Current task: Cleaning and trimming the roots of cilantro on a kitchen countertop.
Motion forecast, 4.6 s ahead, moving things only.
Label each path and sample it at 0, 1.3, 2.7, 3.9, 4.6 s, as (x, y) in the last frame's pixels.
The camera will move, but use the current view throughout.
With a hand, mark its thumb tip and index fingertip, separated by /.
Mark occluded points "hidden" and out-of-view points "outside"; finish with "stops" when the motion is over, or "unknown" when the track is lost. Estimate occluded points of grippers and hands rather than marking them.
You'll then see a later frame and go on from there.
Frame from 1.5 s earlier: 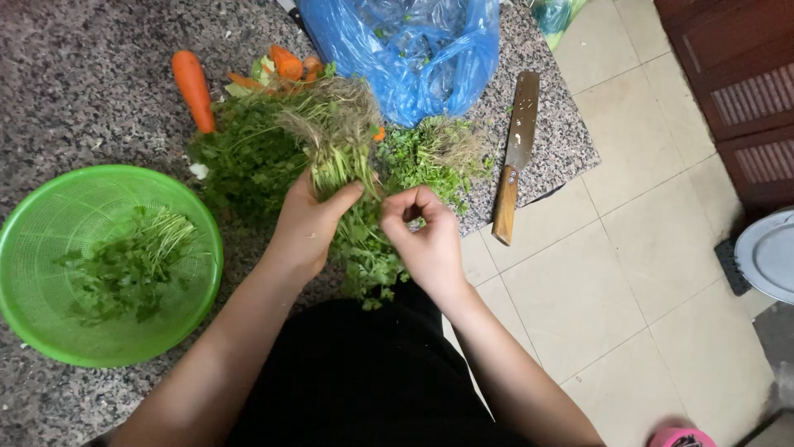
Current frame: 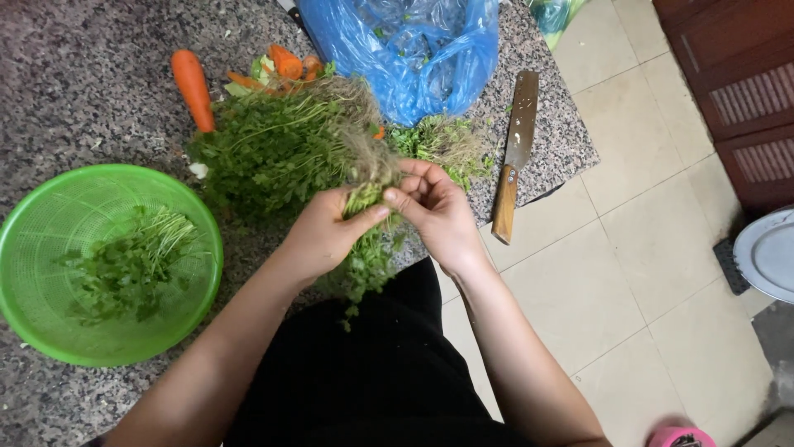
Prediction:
large knife with wooden handle: (516, 155) (538, 143) (539, 189) (560, 150) (686, 171)
bunch of cilantro: (366, 211) (406, 186) (405, 171) (412, 205) (426, 222)
left hand: (385, 212)/(394, 201) (417, 195)/(399, 211) (409, 160)/(408, 154) (428, 186)/(432, 193) (450, 204)/(452, 204)
right hand: (392, 192)/(392, 169) (494, 178)/(530, 169) (488, 242)/(493, 215) (515, 191)/(534, 159) (445, 185)/(436, 181)

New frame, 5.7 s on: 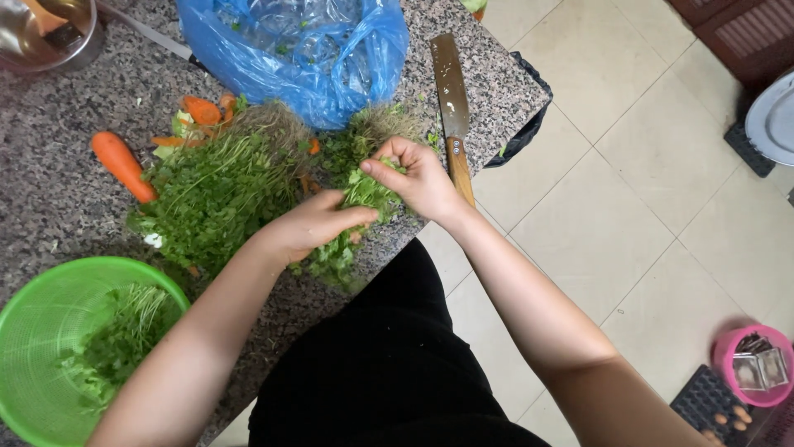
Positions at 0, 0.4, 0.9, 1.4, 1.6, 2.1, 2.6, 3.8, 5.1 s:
bunch of cilantro: (351, 217) (351, 216) (349, 195) (353, 201) (354, 202) (345, 197) (337, 206) (333, 206) (325, 226)
left hand: (375, 215)/(364, 221) (372, 211)/(364, 220) (366, 185)/(370, 202) (367, 185)/(367, 205) (369, 186)/(373, 199) (361, 184)/(363, 205) (349, 193)/(348, 210) (348, 193)/(356, 205) (333, 241)/(345, 238)
right hand: (368, 167)/(373, 169) (370, 165)/(376, 168) (441, 50)/(410, 59) (452, 76)/(436, 90) (412, 120)/(393, 132) (421, 110)/(405, 124) (421, 122)/(408, 132) (391, 160)/(386, 159) (364, 194)/(367, 189)

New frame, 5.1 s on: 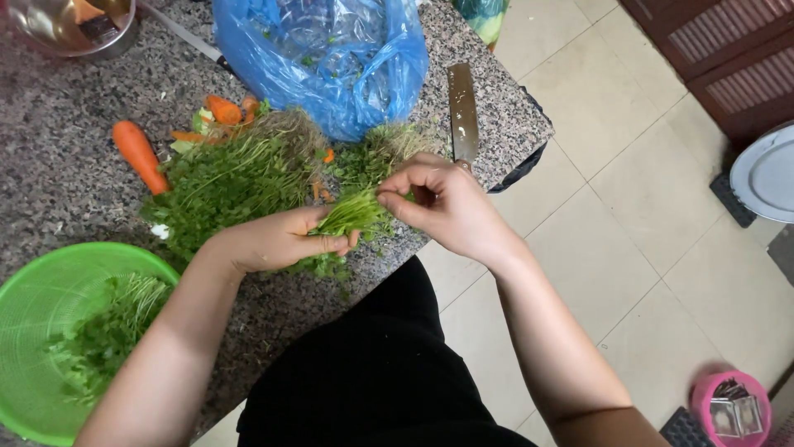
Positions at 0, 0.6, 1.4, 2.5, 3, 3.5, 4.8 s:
bunch of cilantro: (339, 230) (334, 239) (344, 236) (314, 233) (57, 303) (108, 328) hidden
left hand: (346, 245)/(356, 243) (337, 260)/(354, 250) (345, 260)/(355, 260) (326, 226)/(334, 236) (85, 288)/(95, 272) (163, 320)/(93, 292) (243, 174)/(229, 167)
right hand: (386, 201)/(389, 197) (379, 223)/(371, 215) (385, 202)/(381, 198) (418, 147)/(407, 153) (379, 176)/(376, 183) (342, 200)/(343, 201) (336, 227)/(336, 227)

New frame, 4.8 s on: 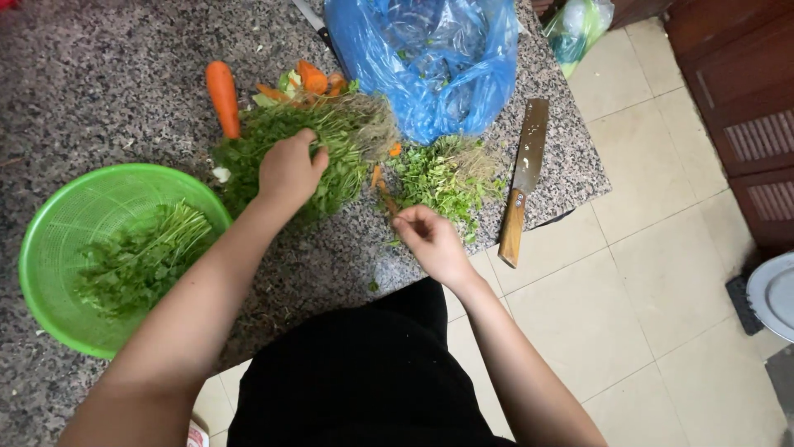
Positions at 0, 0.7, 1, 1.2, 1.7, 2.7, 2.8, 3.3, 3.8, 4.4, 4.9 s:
bunch of cilantro: (316, 149) (351, 173) (399, 199) (430, 209) (444, 221) (420, 202) (419, 203) (410, 205) (428, 224) (429, 226) (436, 227)
left hand: (325, 150)/(312, 139) (355, 173)/(372, 181) (398, 199)/(417, 206) (435, 215)/(442, 222) (450, 223)/(434, 189) (412, 176)/(412, 176) (418, 180)/(420, 181) (405, 177)/(409, 176) (426, 207)/(430, 190) (424, 218)/(434, 195) (438, 231)/(427, 221)
right hand: (399, 226)/(397, 226) (459, 181)/(458, 175) (520, 210)/(530, 205) (500, 194)/(491, 191) (478, 196)/(466, 206) (477, 199)/(486, 203) (469, 200)/(478, 203) (462, 205)/(467, 213) (441, 205)/(438, 210) (444, 202)/(446, 216) (460, 201)/(458, 214)

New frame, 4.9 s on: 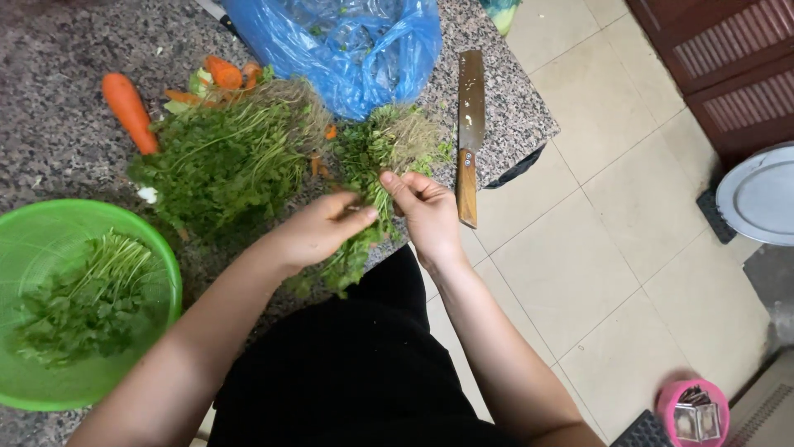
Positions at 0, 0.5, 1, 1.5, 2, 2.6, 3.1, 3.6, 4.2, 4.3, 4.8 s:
large knife with wooden handle: (469, 138) (469, 138) (469, 138) (469, 138) (468, 136) (429, 148) (394, 170) (388, 165) (476, 140) (470, 141) (464, 144)
bunch of cilantro: (370, 209) (375, 206) (379, 202) (379, 203) (368, 199) (355, 164) (354, 164) (343, 178) (352, 187) (355, 190) (359, 198)
left hand: (373, 213)/(364, 204) (388, 215)/(394, 223) (389, 215)/(396, 223) (388, 215)/(394, 216) (385, 201)/(380, 219) (367, 162)/(348, 159) (367, 159)/(349, 171) (364, 171)/(361, 175) (364, 191)/(354, 175) (368, 197)/(376, 198) (369, 208)/(381, 209)
right hand: (386, 178)/(387, 192) (399, 183)/(398, 193) (403, 181)/(402, 193) (426, 177)/(406, 184) (450, 182)/(473, 167) (439, 215)/(455, 188) (413, 225)/(420, 194) (403, 215)/(410, 187) (465, 185)/(490, 156) (459, 182)/(480, 156) (394, 190)/(394, 185)

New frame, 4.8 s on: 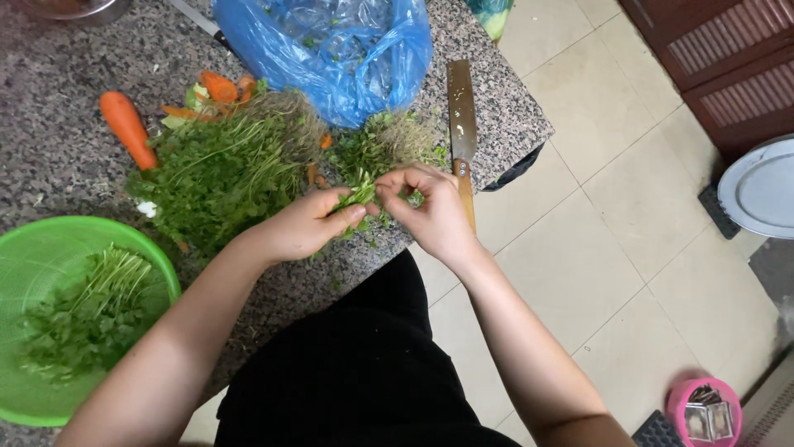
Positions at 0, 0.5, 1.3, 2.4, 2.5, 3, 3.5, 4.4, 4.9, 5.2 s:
bunch of cilantro: (351, 202) (347, 201) (332, 216) (201, 235) (125, 258) (94, 296) hidden hidden hidden hidden
bunch of cilantro: hidden hidden hidden hidden hidden hidden hidden (252, 158) (213, 142) (211, 139)
left hand: (361, 213)/(374, 213) (353, 209)/(359, 216) (351, 210)/(359, 221) (219, 233)/(227, 230) (146, 242)/(166, 244) (133, 294)/(66, 261) (161, 217)/(116, 184) (255, 177)/(236, 157) (212, 162)/(197, 145) (212, 160)/(197, 142)
right hand: (384, 194)/(383, 188) (383, 198)/(386, 194) (427, 145)/(399, 150) (382, 187)/(380, 185) (376, 190)/(373, 189) (359, 191)/(357, 191) (362, 201)/(360, 203) (353, 212)/(349, 209) (319, 207)/(316, 204) (288, 191)/(280, 181)

